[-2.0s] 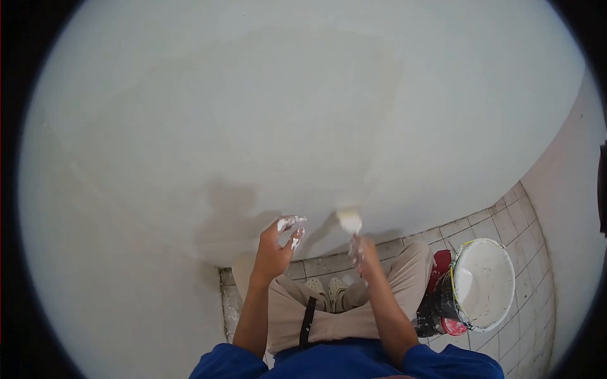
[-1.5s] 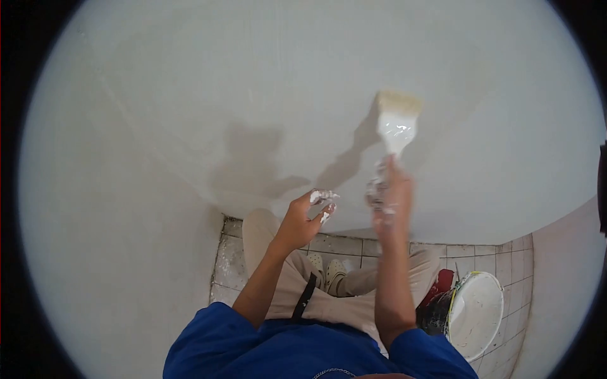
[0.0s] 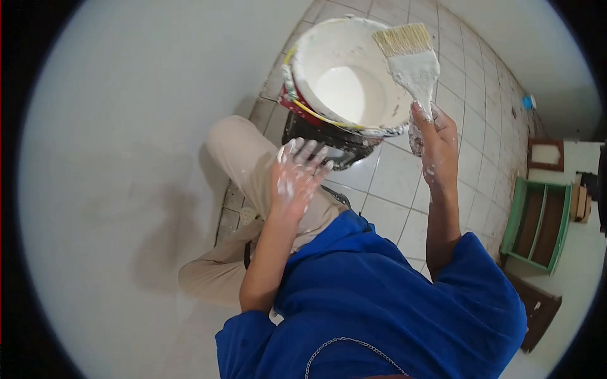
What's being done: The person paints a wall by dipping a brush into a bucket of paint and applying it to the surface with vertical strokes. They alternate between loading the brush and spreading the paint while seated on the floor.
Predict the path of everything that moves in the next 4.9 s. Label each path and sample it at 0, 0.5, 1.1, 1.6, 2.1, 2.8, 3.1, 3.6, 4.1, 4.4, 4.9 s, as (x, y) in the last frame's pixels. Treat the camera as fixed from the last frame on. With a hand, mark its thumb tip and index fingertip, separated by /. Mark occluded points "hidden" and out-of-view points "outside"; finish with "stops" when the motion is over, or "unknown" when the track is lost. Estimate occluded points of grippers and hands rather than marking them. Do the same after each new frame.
white paintbrush: (415, 74) (397, 96) (399, 96) (405, 98) (407, 99) (406, 99) (406, 98) (406, 96) (398, 94) (385, 60) (357, 84)
black stool with red top: (318, 135) (341, 153) (336, 143) (324, 129) stops
low black plastic stool: hidden (358, 186) (358, 186) (358, 186) (358, 186) (358, 186) (358, 186) (268, 228) (279, 209) (349, 172) (349, 172)
left hand: (288, 145)/(297, 137) (315, 122)/(329, 116) (316, 119)/(333, 115) (311, 124)/(326, 118) (285, 174)/(306, 157) (189, 293)/(203, 268) (222, 233)/(234, 223) (268, 209)/(282, 211) (268, 182)/(284, 186) (222, 170)/(223, 165) (342, 132)/(332, 113)
right hand: (415, 105)/(402, 105) (407, 117)/(408, 114) (405, 122)/(405, 119) (402, 120)/(404, 112) (403, 122)/(406, 115) (401, 117)/(406, 112) (402, 117)/(408, 111) (403, 121)/(413, 114) (401, 117)/(407, 110) (406, 77)/(411, 72) (368, 80)/(368, 75)

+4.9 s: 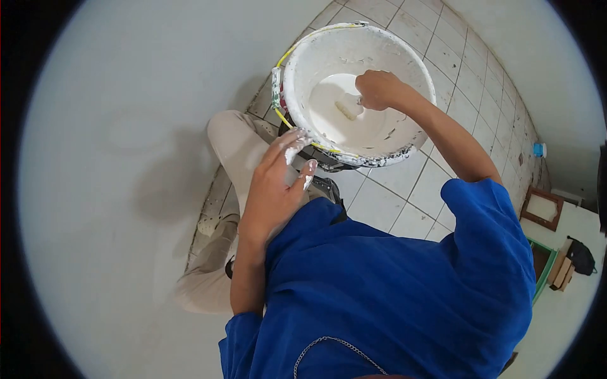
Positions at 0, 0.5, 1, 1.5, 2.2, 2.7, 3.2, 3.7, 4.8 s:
white paintbrush: (354, 103) (371, 104) (407, 147) (400, 136) (410, 149) (423, 135) (271, 23) hidden hidden
left hand: (310, 164)/(305, 140) (315, 174)/(311, 146) (314, 180)/(307, 149) (312, 184)/(305, 151) (316, 197)/(322, 167) (313, 184)/(311, 150) (147, 202)/(140, 197) (165, 215)/(158, 211) (108, 233)/(96, 234)
right hand: (367, 102)/(369, 96) (392, 113)/(399, 101) (416, 182)/(423, 181) (418, 164)/(414, 166) (411, 188)/(419, 176) (431, 161)/(423, 166) (296, 67)/(294, 63) (46, 220)/(54, 225) (45, 216)/(35, 203)

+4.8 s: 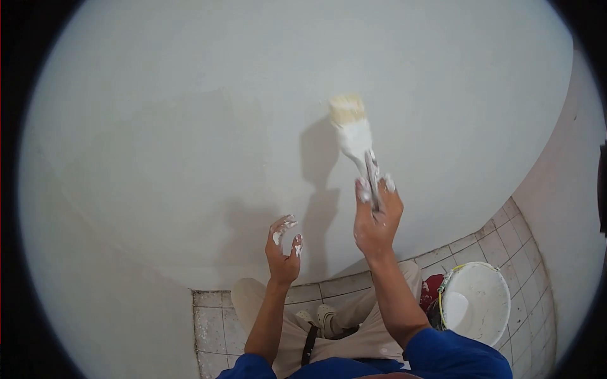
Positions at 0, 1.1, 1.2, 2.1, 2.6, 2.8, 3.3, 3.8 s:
white paintbrush: (355, 138) (322, 171) (317, 130) (305, 206) (298, 173) (318, 204) (340, 203) (338, 176)
left hand: (297, 237)/(292, 224) (289, 249)/(288, 245) (291, 249)/(290, 244) (288, 248)/(286, 243) (286, 247)/(285, 243) (285, 250)/(284, 244) (292, 248)/(292, 243) (293, 249)/(293, 243)
right hand: (362, 184)/(364, 168) (328, 205)/(338, 182) (327, 164)/(339, 143) (310, 226)/(309, 240) (303, 197)/(299, 214) (324, 222)/(319, 237) (350, 218)/(347, 233) (346, 198)/(339, 217)

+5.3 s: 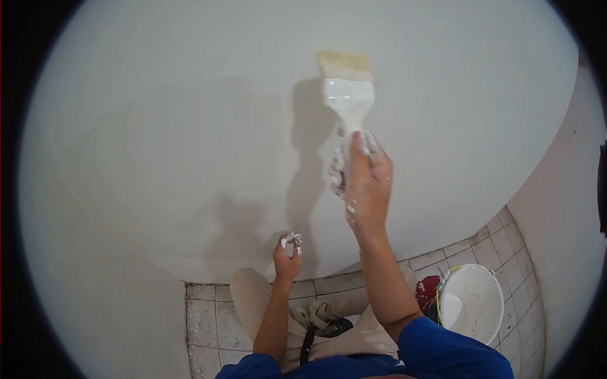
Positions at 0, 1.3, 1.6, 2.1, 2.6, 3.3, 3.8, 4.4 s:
white paintbrush: (349, 101) (290, 174) (289, 107) (265, 108) (322, 196) (335, 239) (334, 228) (489, 284)
left hand: (296, 243)/(296, 238) (287, 242)/(286, 236) (287, 243)/(286, 237) (282, 242)/(281, 237) (279, 242)/(279, 236) (284, 243)/(284, 238) (286, 243)/(286, 237) (361, 270)/(364, 260)
right hand: (353, 139)/(339, 153) (296, 192)/(289, 201) (291, 137)/(279, 158) (265, 132)/(263, 159) (333, 212)/(320, 222) (341, 245)/(336, 259) (336, 240)/(334, 252) (492, 298)/(487, 307)

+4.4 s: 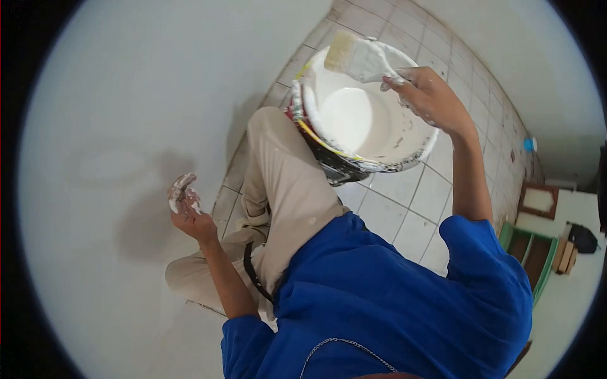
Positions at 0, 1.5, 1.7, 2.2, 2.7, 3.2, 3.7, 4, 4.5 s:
white paintbrush: (366, 63) (393, 120) (405, 140) (282, 65) (113, 202) (56, 235) (181, 211) (75, 244) (152, 212)
left hand: (189, 194)/(182, 181) (330, 169)/(328, 142) (325, 169)/(320, 144) (196, 193)/(182, 179) (153, 241)/(143, 242) (153, 231)/(144, 231) (152, 261)/(145, 259) (151, 254)/(144, 251) (153, 250)/(144, 246)
right hand: (388, 81)/(391, 94) (422, 145)/(422, 119) (421, 156)/(426, 161) (309, 94)/(310, 93) (130, 216)/(137, 221) (74, 245)/(83, 251) (189, 216)/(196, 220) (90, 251)/(100, 258) (164, 218)/(173, 225)

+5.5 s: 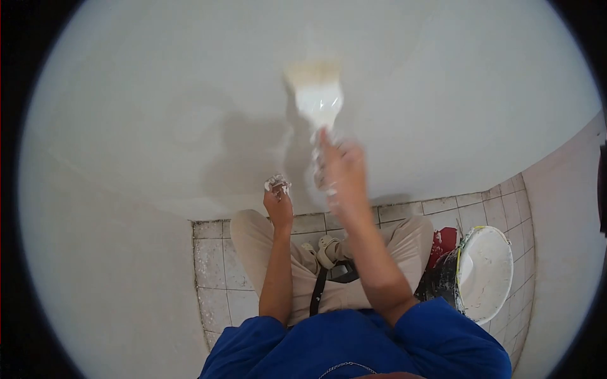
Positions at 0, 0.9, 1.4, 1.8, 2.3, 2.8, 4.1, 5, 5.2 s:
white paintbrush: (319, 104) (321, 183) (316, 197) (321, 114) (343, 92) (336, 172) (344, 91) (309, 143) (316, 158)
right hand: (326, 133)/(316, 148) (323, 192)/(319, 205) (316, 200)/(314, 213) (330, 141)/(322, 163) (345, 125)/(333, 151) (340, 186)/(337, 201) (356, 133)/(337, 143) (312, 163)/(312, 186) (323, 177)/(320, 200)

